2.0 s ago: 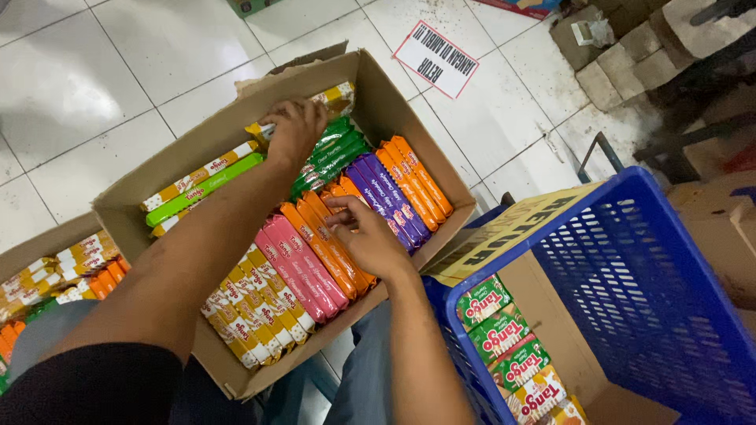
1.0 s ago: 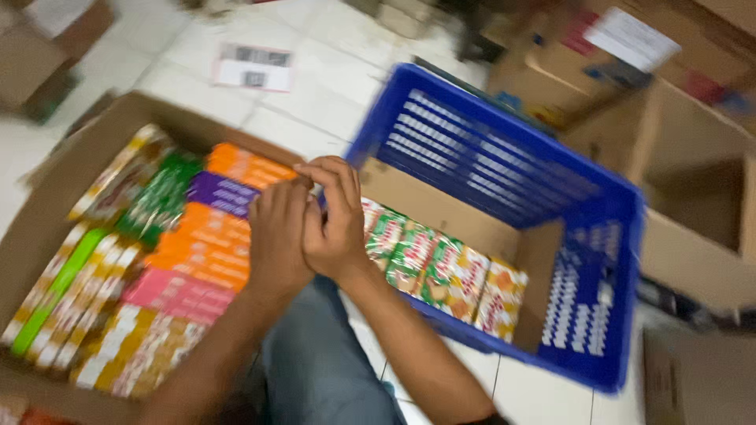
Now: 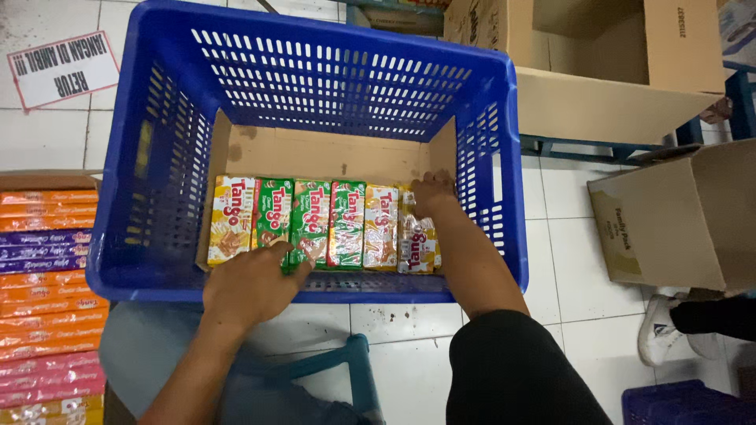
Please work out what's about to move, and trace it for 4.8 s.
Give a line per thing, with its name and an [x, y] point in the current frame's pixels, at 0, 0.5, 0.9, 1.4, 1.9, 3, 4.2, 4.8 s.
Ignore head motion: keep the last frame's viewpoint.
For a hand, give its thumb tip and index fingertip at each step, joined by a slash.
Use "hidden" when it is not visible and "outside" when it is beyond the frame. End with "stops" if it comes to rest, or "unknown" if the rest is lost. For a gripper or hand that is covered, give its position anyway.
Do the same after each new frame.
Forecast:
yellow Tango wafer pack: [416, 231] [411, 221] [35, 295] outside outside outside hidden hidden
left hand: [309, 261]/[291, 252] [293, 265]/[280, 247] [104, 293]/outside outside outside [42, 217]/outside [252, 242]/[242, 238] [253, 243]/[242, 234]
right hand: [413, 213]/[417, 189] [421, 209]/[415, 183] [184, 247]/[145, 206] outside outside outside [376, 188]/[375, 184] [384, 198]/[379, 182]

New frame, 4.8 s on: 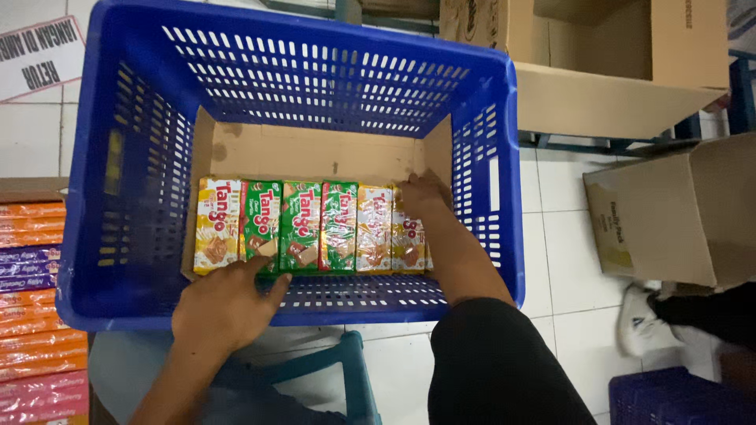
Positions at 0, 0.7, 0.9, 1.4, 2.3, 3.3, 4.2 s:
yellow Tango wafer pack: hidden [429, 244] [427, 238] [438, 203] outside outside outside
left hand: [286, 279]/[270, 264] [284, 275]/[266, 268] [279, 277]/[261, 266] [261, 287]/[245, 275] outside outside outside
right hand: [407, 205]/[400, 187] [418, 190]/[425, 182] [414, 187]/[431, 178] [442, 193]/[453, 155] outside outside outside

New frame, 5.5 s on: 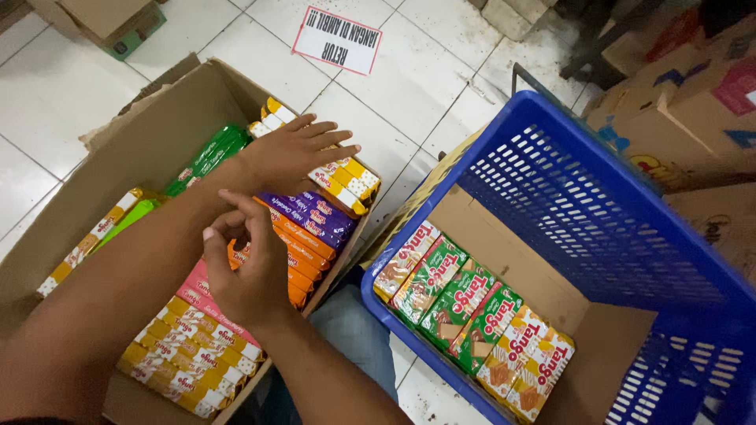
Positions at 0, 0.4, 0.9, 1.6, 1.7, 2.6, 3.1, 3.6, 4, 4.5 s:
stack of yellow Tango wafer packs: [406, 260] [406, 260] [406, 260] [406, 260] [408, 258] [423, 243] [467, 267] [424, 370] [173, 125] [201, 132]
left hand: [313, 189]/[356, 151] [341, 206]/[364, 150] [341, 216]/[369, 155] [428, 282]/[441, 254] [447, 294]/[463, 272] [444, 298]/[447, 303] [454, 309]/[461, 285] [340, 394]/[365, 255] [163, 190]/[105, 127] [201, 168]/[166, 141]
right hand: [214, 232]/[221, 193] [213, 231]/[221, 192] [219, 228]/[227, 189] [428, 314]/[426, 293] [477, 283]/[492, 283] [427, 241]/[435, 221] [456, 300]/[470, 247] outside/[544, 330] [229, 234]/[266, 196] [174, 263]/[186, 215]

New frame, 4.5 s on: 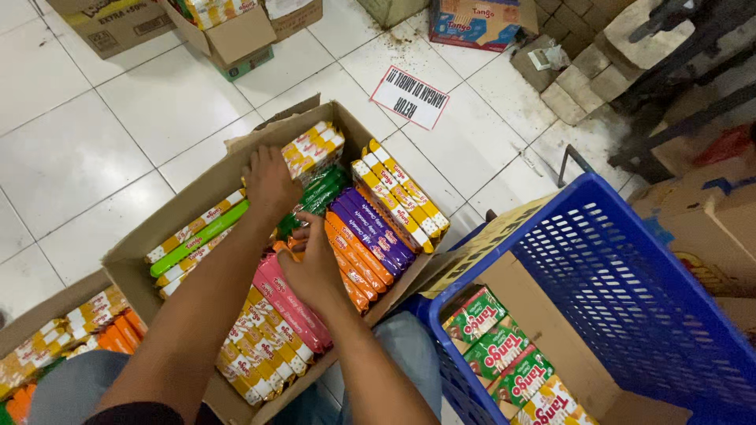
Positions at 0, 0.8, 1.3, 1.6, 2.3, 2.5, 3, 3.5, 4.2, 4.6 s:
stack of yellow Tango wafer packs: [300, 155] [295, 165] [287, 166] stops
stack of green Tango wafer packs: [474, 320] [474, 320] [474, 320] [474, 320] [475, 334] [469, 326] [551, 299] [443, 295] [295, 166] [307, 165]
left hand: [297, 184]/[277, 157] [295, 198]/[287, 162] [446, 247]/[462, 241] [503, 359]/[498, 351] [515, 363]/[501, 356] [511, 364]/[497, 356] [510, 368]/[506, 347] [410, 368]/[384, 272] [285, 206]/[266, 180] [299, 204]/[275, 164]
right hand: [283, 255]/[297, 219] [272, 269]/[277, 238] [372, 320]/[363, 294] [484, 384]/[470, 376] [458, 329]/[451, 325] [447, 319]/[448, 314] [569, 347]/[598, 299] [425, 343]/[426, 359] [364, 244]/[392, 216] [351, 240]/[373, 207]

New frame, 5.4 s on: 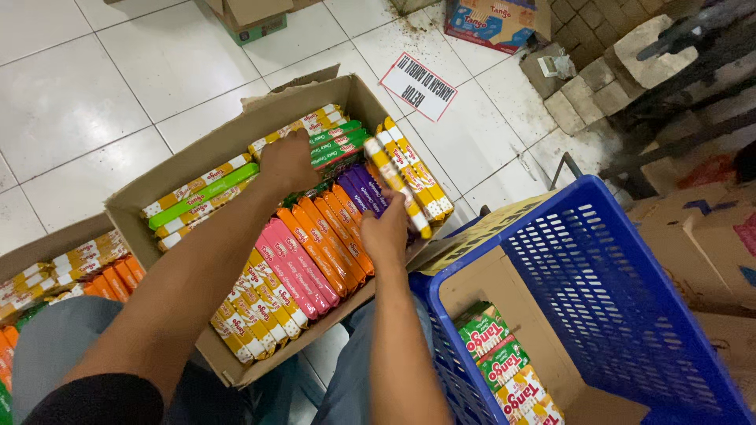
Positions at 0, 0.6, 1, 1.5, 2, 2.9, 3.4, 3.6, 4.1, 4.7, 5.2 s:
stack of green Tango wafer packs: [321, 148] [330, 150] [320, 164] [312, 165] stops
stack of green Tango wafer packs: [482, 332] [482, 332] [482, 332] [482, 332] [482, 332] [475, 345] [492, 356] [539, 362] [527, 354] [375, 220] [382, 196]
left hand: [322, 176]/[303, 144] [329, 182]/[311, 149] [323, 196]/[310, 155] [331, 285]/[333, 268] [443, 383]/[440, 384] [487, 361]/[488, 352] [489, 362]/[487, 352] [501, 377]/[514, 335] [469, 323]/[552, 306] [349, 217]/[384, 200] [371, 220]/[335, 177]
right hand: [369, 215]/[382, 197] [371, 210]/[388, 190] [372, 208]/[403, 184] [373, 210]/[389, 189] [468, 317]/[481, 298] [490, 345]/[503, 330] [507, 364]/[518, 329] [537, 380]/[576, 354] [497, 397]/[604, 378] [456, 304]/[498, 279] [440, 292]/[471, 269]

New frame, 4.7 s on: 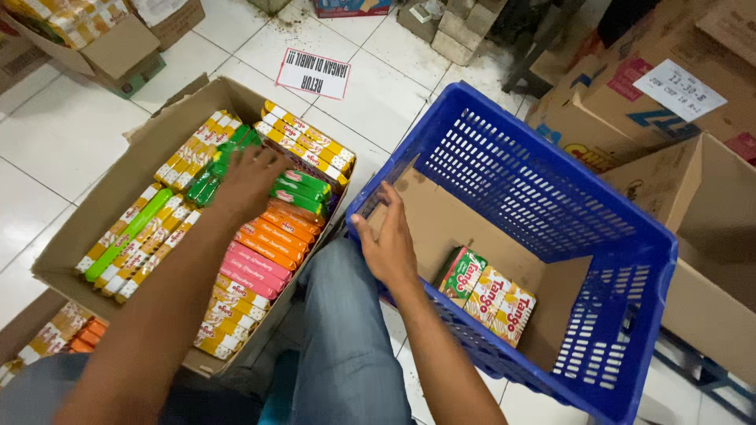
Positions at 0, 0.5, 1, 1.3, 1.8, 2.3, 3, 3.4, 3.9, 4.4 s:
stack of green Tango wafer packs: [287, 188] [287, 167] stops
stack of green Tango wafer packs: [462, 275] [462, 275] [462, 275] [462, 275] [462, 275] [463, 287] [451, 249] [499, 190] [291, 202] [270, 208]
left hand: [262, 194]/[285, 168] [286, 191]/[238, 166] [301, 190]/[273, 176] [293, 192]/[257, 183] [453, 264]/[458, 242] [446, 267]/[445, 261] [442, 268]/[441, 258] [451, 248]/[450, 171] [252, 215]/[285, 175] [274, 222]/[290, 201]
right hand: [355, 215]/[384, 184] [341, 212]/[365, 187] [340, 211]/[361, 190] [346, 210]/[366, 190] [418, 256]/[407, 242] [440, 283]/[442, 283] [462, 265]/[466, 242] [468, 218]/[481, 193] [344, 229]/[349, 173] [331, 221]/[335, 185]

